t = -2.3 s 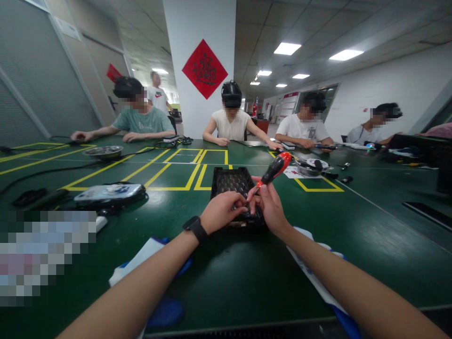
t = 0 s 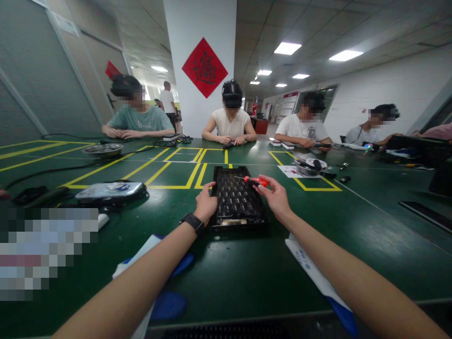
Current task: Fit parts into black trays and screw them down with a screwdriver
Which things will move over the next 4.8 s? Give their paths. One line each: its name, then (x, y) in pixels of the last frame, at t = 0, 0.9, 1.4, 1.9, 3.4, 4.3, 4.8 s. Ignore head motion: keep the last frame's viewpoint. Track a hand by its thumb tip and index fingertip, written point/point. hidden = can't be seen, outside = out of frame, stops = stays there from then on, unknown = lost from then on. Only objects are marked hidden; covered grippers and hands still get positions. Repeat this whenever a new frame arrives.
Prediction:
red and black screwdriver: (254, 181) (251, 181) (251, 183) (254, 178) (265, 185) stops
left hand: (216, 199)/(215, 184) (218, 204)/(224, 197) (220, 203)/(224, 197) (218, 201)/(224, 196) (229, 194)/(227, 195) (225, 199)/(225, 199) (226, 201)/(226, 200)
right hand: (261, 186)/(261, 176) (259, 187)/(257, 177) (258, 188)/(256, 179) (272, 180)/(269, 174) (285, 179)/(280, 182) (287, 176)/(281, 172) (263, 182)/(262, 178)

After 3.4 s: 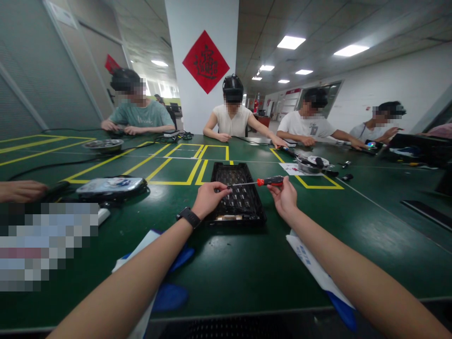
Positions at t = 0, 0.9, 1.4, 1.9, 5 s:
left hand: (229, 190)/(227, 191) (226, 196)/(226, 195) (227, 197)/(227, 196) (228, 197)/(230, 195) outside/(222, 305)
right hand: (287, 176)/(281, 179) (289, 173)/(283, 169) (264, 178)/(263, 174) (248, 195)/(244, 193) (263, 183)/(256, 184)

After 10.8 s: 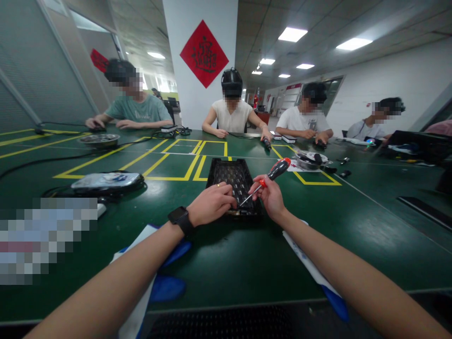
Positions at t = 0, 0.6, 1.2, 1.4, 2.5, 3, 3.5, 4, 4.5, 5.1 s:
left hand: (231, 203)/(236, 209) (233, 195)/(235, 190) (233, 197)/(230, 191) (232, 196)/(231, 190) (229, 197)/(232, 192) (225, 184)/(231, 193) (227, 187)/(233, 202) stops
right hand: (267, 176)/(257, 181) (273, 173)/(266, 176) (266, 175)/(260, 177) (266, 175)/(260, 178) (260, 179)/(256, 179) (264, 177)/(259, 179) (263, 178)/(257, 180) (261, 180)/(257, 182) (261, 181)/(256, 182) (267, 178)/(260, 180)

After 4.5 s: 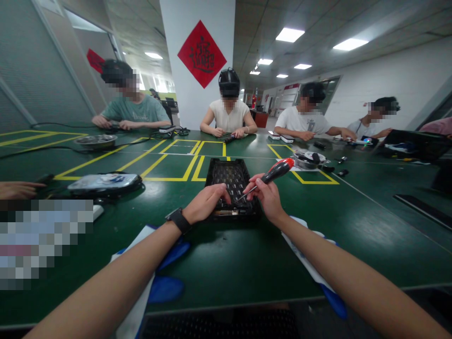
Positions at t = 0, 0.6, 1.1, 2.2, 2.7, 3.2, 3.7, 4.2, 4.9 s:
red and black screwdriver: (270, 176) (273, 176) (275, 172) (260, 162) (260, 164) (260, 165) (261, 166) (265, 163) (260, 165)
left hand: (225, 185)/(231, 203) (224, 186)/(230, 203) (237, 200)/(233, 197) (233, 201)/(236, 200) (234, 197)/(234, 199) (234, 202)/(234, 200) (232, 201)/(235, 200) (239, 202)/(238, 199) (237, 203)/(240, 204)
right hand: (259, 180)/(254, 182) (264, 178)/(258, 179) (262, 176)/(257, 175) (254, 179)/(247, 169) (255, 178)/(249, 169) (254, 179)/(249, 170) (261, 176)/(249, 171) (263, 175)/(253, 170) (257, 179)/(247, 173)

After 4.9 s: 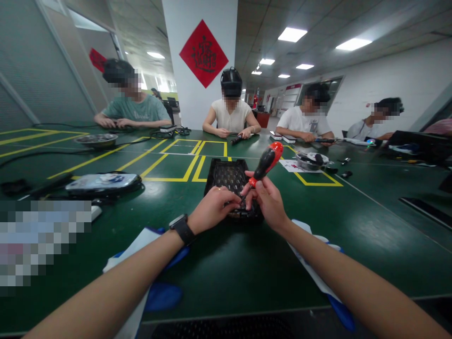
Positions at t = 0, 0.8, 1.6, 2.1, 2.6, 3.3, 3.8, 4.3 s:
red and black screwdriver: (263, 167) (270, 169) (263, 167) (262, 164) (272, 172) (249, 200) (192, 167) (197, 183)
left hand: (239, 206)/(242, 206) (241, 209)/(240, 205) (241, 209)/(239, 205) (239, 206)/(239, 206) (239, 204)/(241, 204) (254, 217)/(253, 186) (196, 172)/(191, 166) (201, 182)/(196, 189)
right hand: (260, 181)/(250, 175) (263, 180)/(255, 174) (256, 183)/(250, 174) (254, 184)/(247, 175) (259, 185)/(252, 176) (253, 187)/(244, 176) (331, 144)/(321, 147) outside/(392, 144)

